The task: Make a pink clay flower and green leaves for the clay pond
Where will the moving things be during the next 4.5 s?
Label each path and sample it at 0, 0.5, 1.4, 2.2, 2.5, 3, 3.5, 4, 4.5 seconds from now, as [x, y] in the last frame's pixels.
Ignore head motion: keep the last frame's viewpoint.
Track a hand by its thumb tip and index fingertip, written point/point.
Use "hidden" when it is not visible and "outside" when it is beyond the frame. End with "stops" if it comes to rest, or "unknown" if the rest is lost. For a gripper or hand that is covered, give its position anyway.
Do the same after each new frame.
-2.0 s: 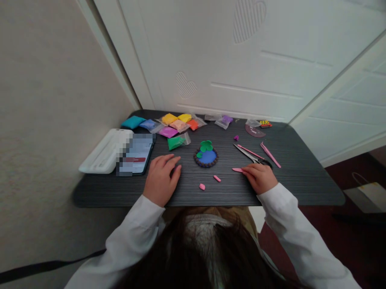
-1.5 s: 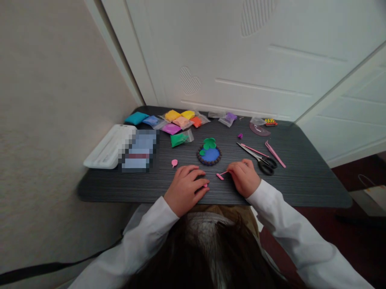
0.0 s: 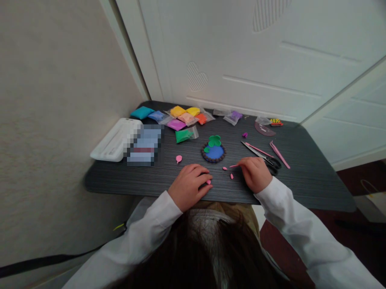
pink plastic clay knife: [236, 165] [248, 160] [256, 164] [256, 164] [256, 164] [256, 164] [256, 164] [251, 162] [248, 164]
left hand: [211, 186]/[214, 180] [206, 183]/[210, 176] [210, 200]/[215, 182] [205, 184]/[208, 178] [203, 189]/[206, 173] [206, 193]/[208, 173] [207, 197]/[210, 174] stops
right hand: [244, 167]/[238, 166] [249, 167]/[248, 158] [242, 175]/[238, 167] stops

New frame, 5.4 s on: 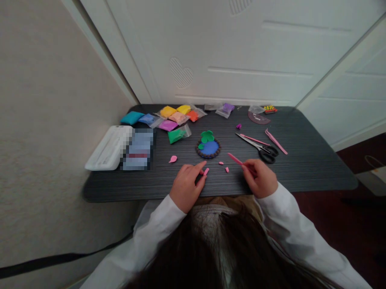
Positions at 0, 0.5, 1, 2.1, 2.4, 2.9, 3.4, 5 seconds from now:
pink plastic clay knife: [238, 161] [213, 175] [211, 177] [209, 174] [208, 175] [209, 180] [247, 152] [248, 155]
left hand: [204, 177]/[207, 163] [206, 177]/[208, 163] [207, 178]/[209, 167] [196, 172]/[198, 167] [197, 173]/[198, 165] [204, 173]/[205, 171] stops
right hand: [243, 170]/[241, 166] [222, 186]/[214, 175] [219, 186]/[213, 177] [220, 186]/[213, 176] [219, 186]/[210, 177] [223, 189]/[213, 181] [250, 164]/[246, 157] [234, 171]/[233, 169]

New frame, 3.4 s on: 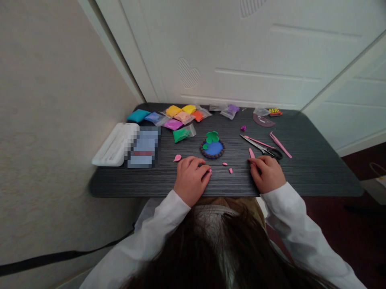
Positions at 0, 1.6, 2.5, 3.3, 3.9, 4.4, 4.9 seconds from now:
pink clay piece (oval petal): [230, 170] [239, 171] [240, 169] [240, 174] [239, 172] stops
right hand: [254, 166]/[250, 159] [238, 173]/[237, 170] [243, 170]/[238, 169] [236, 176]/[243, 178] [238, 174]/[242, 176] stops

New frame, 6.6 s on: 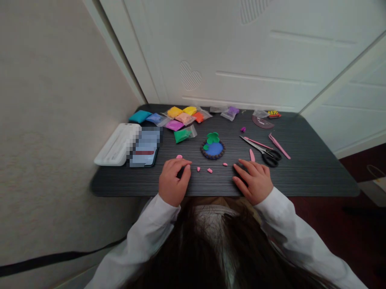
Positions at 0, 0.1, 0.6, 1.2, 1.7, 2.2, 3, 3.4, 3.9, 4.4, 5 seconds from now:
left hand: [188, 168]/[192, 164] [180, 166]/[183, 161] [174, 165]/[176, 159] [176, 166]/[178, 162] stops
right hand: [236, 179]/[235, 167] [238, 178]/[237, 166] [238, 181]/[238, 166] [238, 181]/[237, 165] [237, 180]/[238, 164] [238, 177]/[238, 162] [237, 179]/[235, 164] [241, 171]/[237, 160] [239, 176]/[235, 161] [238, 178]/[234, 162] [241, 176]/[237, 160]

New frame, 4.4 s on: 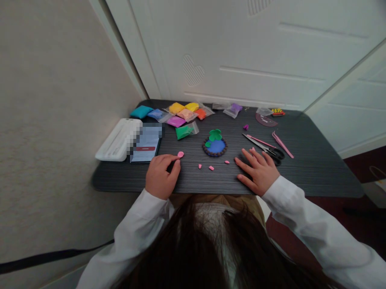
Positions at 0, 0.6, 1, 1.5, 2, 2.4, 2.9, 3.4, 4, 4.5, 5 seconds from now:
left hand: [179, 163]/[181, 159] [179, 163]/[181, 159] [179, 163]/[181, 159] [179, 163]/[181, 158] [179, 163]/[181, 158] [179, 163]/[180, 158] [180, 163]/[180, 158] [181, 163]/[181, 158] [181, 163]/[182, 158] [181, 163]/[182, 158] [196, 168]/[199, 163]
right hand: [240, 176]/[236, 160] [243, 174]/[240, 157] [242, 177]/[238, 162] [244, 176]/[240, 159] [244, 179]/[237, 164] [244, 177]/[239, 162] [241, 171]/[238, 161] [229, 164]/[227, 162] [233, 164]/[230, 160] [227, 168]/[227, 161] [233, 171]/[232, 162]

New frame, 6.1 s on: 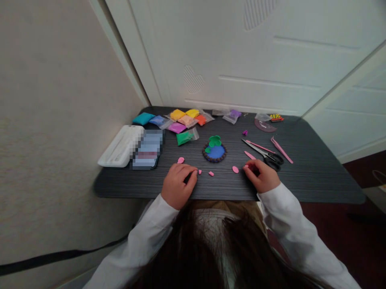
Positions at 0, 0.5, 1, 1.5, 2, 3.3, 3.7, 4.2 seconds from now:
small pink clay bit: [245, 167] [235, 180] [227, 176] [228, 174] hidden hidden hidden [226, 172]
right hand: [245, 169]/[246, 166] [240, 186]/[234, 178] [233, 184]/[230, 170] [227, 193]/[227, 173] [226, 195]/[225, 175] [227, 191]/[226, 171] [226, 195]/[223, 174] [225, 191]/[225, 172]

